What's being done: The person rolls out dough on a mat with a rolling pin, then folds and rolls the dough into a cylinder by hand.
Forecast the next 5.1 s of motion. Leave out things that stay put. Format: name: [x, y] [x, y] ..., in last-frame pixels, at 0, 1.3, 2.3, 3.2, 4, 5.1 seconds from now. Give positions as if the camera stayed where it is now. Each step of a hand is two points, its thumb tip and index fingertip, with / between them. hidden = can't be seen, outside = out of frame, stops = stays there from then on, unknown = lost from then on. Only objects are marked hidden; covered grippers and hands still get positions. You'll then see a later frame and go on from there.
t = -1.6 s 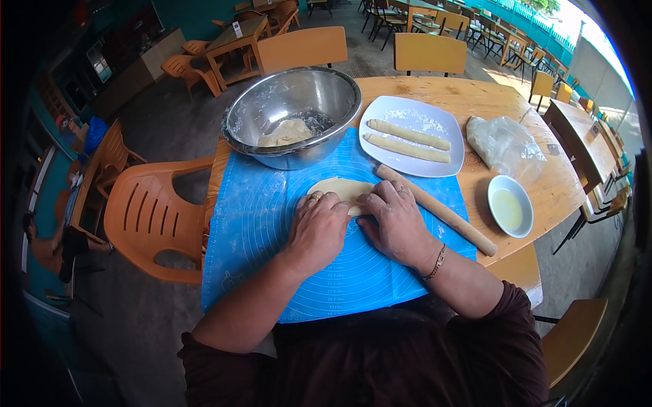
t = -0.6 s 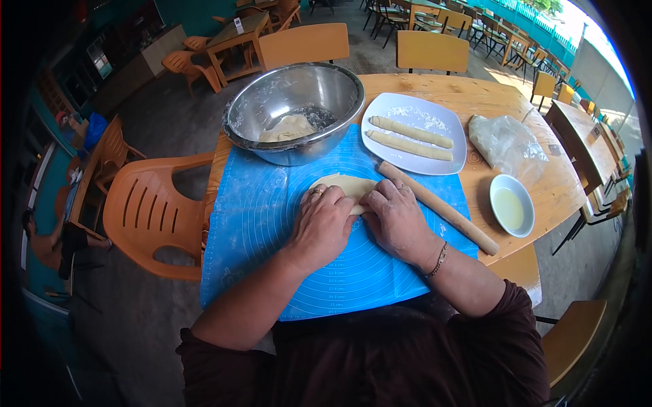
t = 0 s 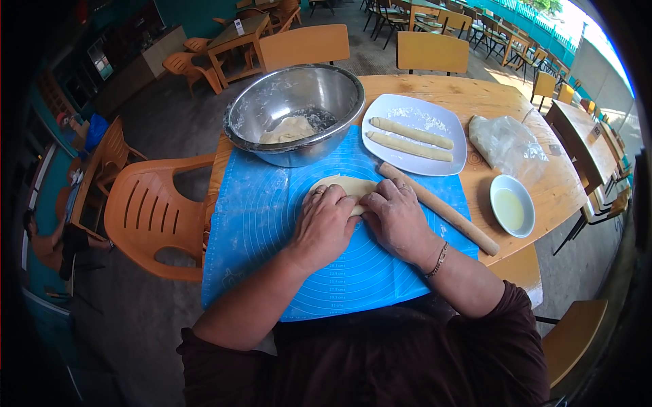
left hand: [354, 212]/[357, 197] [348, 222]/[348, 201] [340, 215]/[347, 202] [351, 211]/[347, 184] [345, 207]/[346, 191] [344, 198]/[340, 185]
right hand: [370, 213]/[367, 204] [371, 210]/[365, 199] [366, 214]/[358, 196] [368, 212]/[360, 185] [371, 203]/[365, 194] [372, 197]/[365, 187]

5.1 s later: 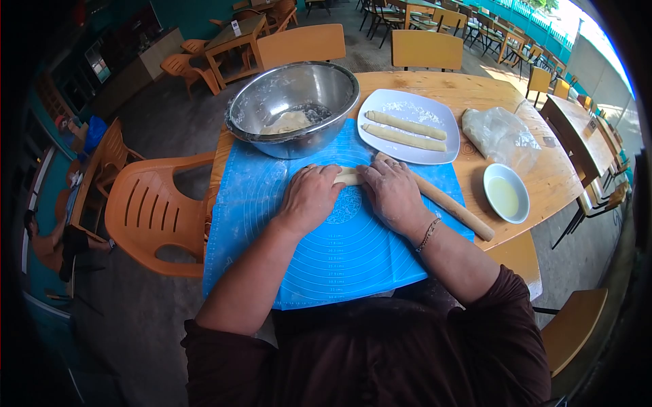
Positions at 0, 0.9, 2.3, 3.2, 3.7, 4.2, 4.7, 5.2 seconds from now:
pale dough piece: [347, 177] [340, 172] [333, 167] [345, 192] [358, 232] [360, 234] [353, 221] [350, 221]
left hand: [341, 186]/[338, 174] [331, 183]/[331, 166] [328, 175]/[325, 157] [339, 193]/[336, 183] [355, 239]/[348, 227] [352, 251]/[354, 231] [335, 227]/[337, 204] [340, 230]/[333, 208]
right hand: [368, 185]/[361, 176] [355, 175]/[349, 166] [349, 166]/[345, 162] [350, 174]/[355, 188] [374, 233]/[375, 223] [391, 247]/[376, 219] [383, 215]/[366, 188] [369, 219]/[356, 196]

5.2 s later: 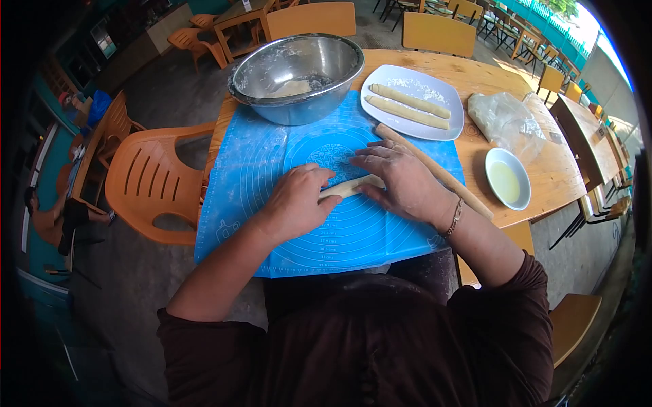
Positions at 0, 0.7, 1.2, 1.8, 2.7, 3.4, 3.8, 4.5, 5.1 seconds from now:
left hand: [335, 198]/[330, 176] [332, 173]/[327, 175] [348, 197]/[336, 182] [345, 191]/[332, 188] [342, 203]/[336, 189] [335, 191]/[332, 188] [334, 194]/[338, 181] [372, 230]/[338, 159] [365, 249]/[337, 179]
right hand: [365, 188]/[354, 163] [341, 185]/[345, 181] [346, 184]/[342, 179] [347, 185]/[349, 181] [366, 197]/[362, 184] [362, 188]/[354, 175] [362, 183]/[359, 174] [355, 204]/[351, 159] [352, 224]/[359, 176]

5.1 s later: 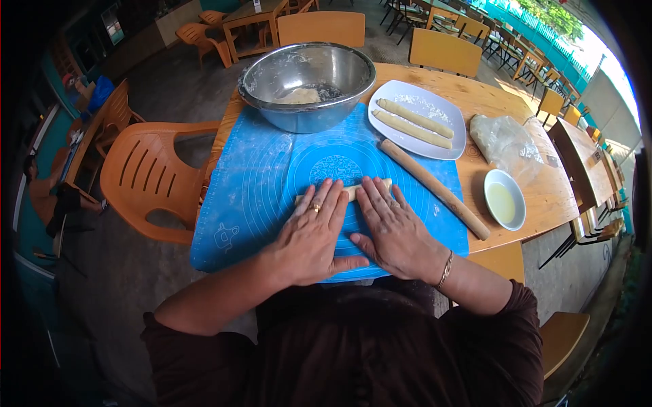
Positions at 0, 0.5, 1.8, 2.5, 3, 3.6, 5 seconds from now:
pale dough piece: [348, 193] [356, 184] [349, 196] [347, 178] [354, 198] [345, 229] [335, 191]
left hand: [366, 262]/[341, 191] [367, 150]/[346, 138] [375, 225]/[339, 169] [372, 201]/[341, 152] [353, 236]/[339, 194] [327, 257]/[330, 220] [357, 213]/[324, 165]
right hand: [354, 236]/[363, 189] [354, 168]/[350, 143] [350, 211]/[355, 173] [350, 193]/[350, 157] [385, 227]/[372, 203] [363, 257]/[361, 210] [336, 202]/[335, 163]

